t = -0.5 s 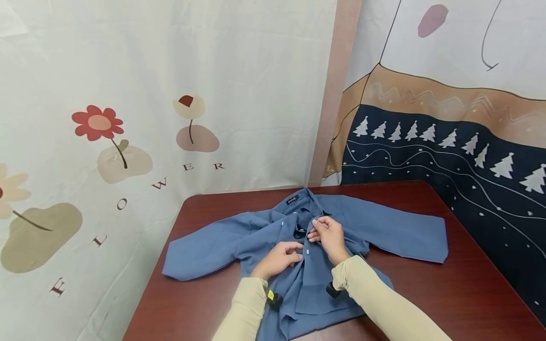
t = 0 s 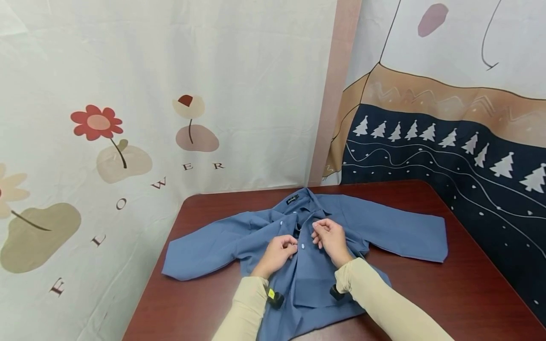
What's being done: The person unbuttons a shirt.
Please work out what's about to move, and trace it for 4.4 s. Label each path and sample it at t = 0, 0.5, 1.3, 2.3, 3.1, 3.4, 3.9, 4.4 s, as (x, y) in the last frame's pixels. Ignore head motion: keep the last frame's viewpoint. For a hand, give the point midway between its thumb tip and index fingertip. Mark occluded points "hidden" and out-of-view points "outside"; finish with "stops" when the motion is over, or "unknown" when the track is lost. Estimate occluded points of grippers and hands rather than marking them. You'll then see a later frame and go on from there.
left hand: (291, 247) (293, 242) (291, 239) (291, 243) (287, 252) (279, 258) (278, 281) (274, 272)
right hand: (305, 226) (295, 241) (296, 238) (296, 240) (303, 245) (309, 251) (320, 275) (318, 267)

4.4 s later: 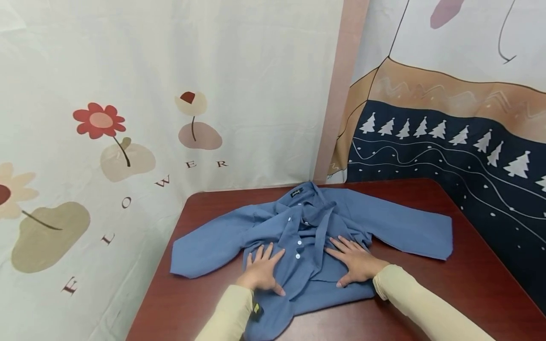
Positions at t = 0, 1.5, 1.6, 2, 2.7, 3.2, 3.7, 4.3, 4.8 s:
blue button-up shirt: (307, 246) (311, 231) (311, 231) (313, 227) (309, 226) stops
left hand: (278, 272) (293, 238) (298, 239) (302, 240) (290, 236) (275, 275) (248, 223) (275, 263) (268, 242)
right hand: (323, 268) (335, 246) (337, 250) (353, 250) (356, 222) (354, 251) (359, 216) (350, 250) (346, 234)

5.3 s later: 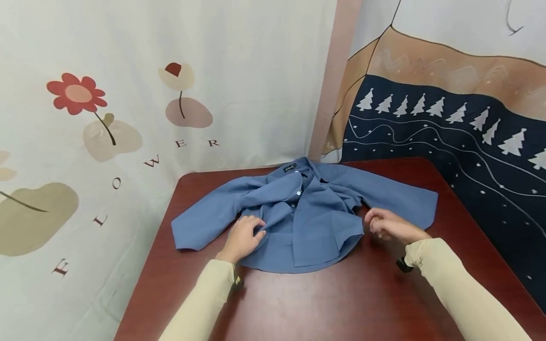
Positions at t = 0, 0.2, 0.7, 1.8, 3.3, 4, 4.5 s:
left hand: (258, 230) (258, 236) (248, 251) (225, 257) (253, 253) (248, 258) (242, 227)
right hand: (360, 224) (355, 201) (291, 220) (287, 245) (330, 236) (337, 248) (336, 219)

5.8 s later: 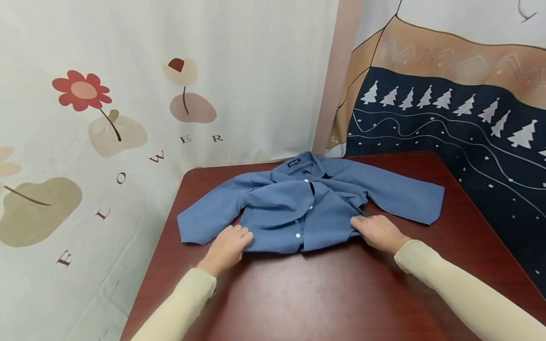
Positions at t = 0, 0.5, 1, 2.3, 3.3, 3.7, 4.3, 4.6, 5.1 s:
blue button-up shirt: (305, 207) (305, 210) (306, 216) (305, 227) (303, 234) (303, 234) (303, 231) (305, 230) (305, 225)
left hand: (234, 245) (251, 258) (272, 257) (253, 223) (266, 220) (264, 225) (333, 266) (340, 285) (321, 250)
right hand: (355, 231) (341, 238) (327, 250) (302, 293) (323, 217) (342, 213) (340, 208) (344, 210) (338, 201)

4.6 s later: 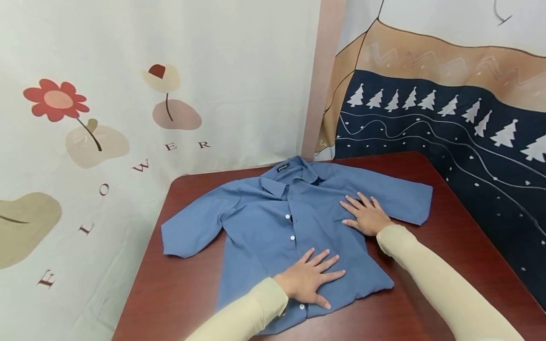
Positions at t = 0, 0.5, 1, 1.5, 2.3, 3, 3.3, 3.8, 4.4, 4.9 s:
left hand: (332, 291) (312, 256) (260, 241) (264, 216) (256, 209) (269, 187) (269, 193) (255, 178) (263, 180) (289, 190)
right hand: (335, 213) (328, 205) (297, 247) (287, 260) (281, 282) (275, 293) (276, 295) (278, 297) (278, 290) (299, 271)

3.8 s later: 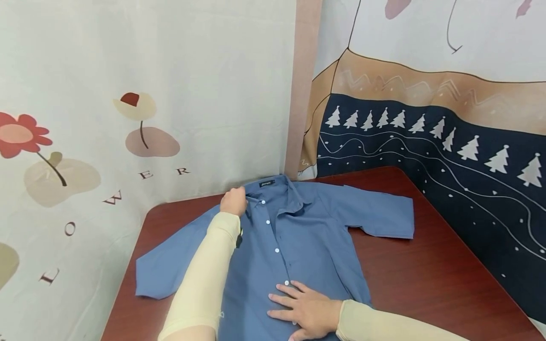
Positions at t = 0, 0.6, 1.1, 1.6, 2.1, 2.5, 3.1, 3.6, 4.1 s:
left hand: (238, 201) (247, 202) (274, 210) (268, 214) (236, 230) (230, 238) (181, 241) (126, 291) (133, 278)
right hand: (270, 329) (270, 321) (290, 297) (318, 248) (406, 221) (417, 201) (379, 214) (321, 232) (319, 239)

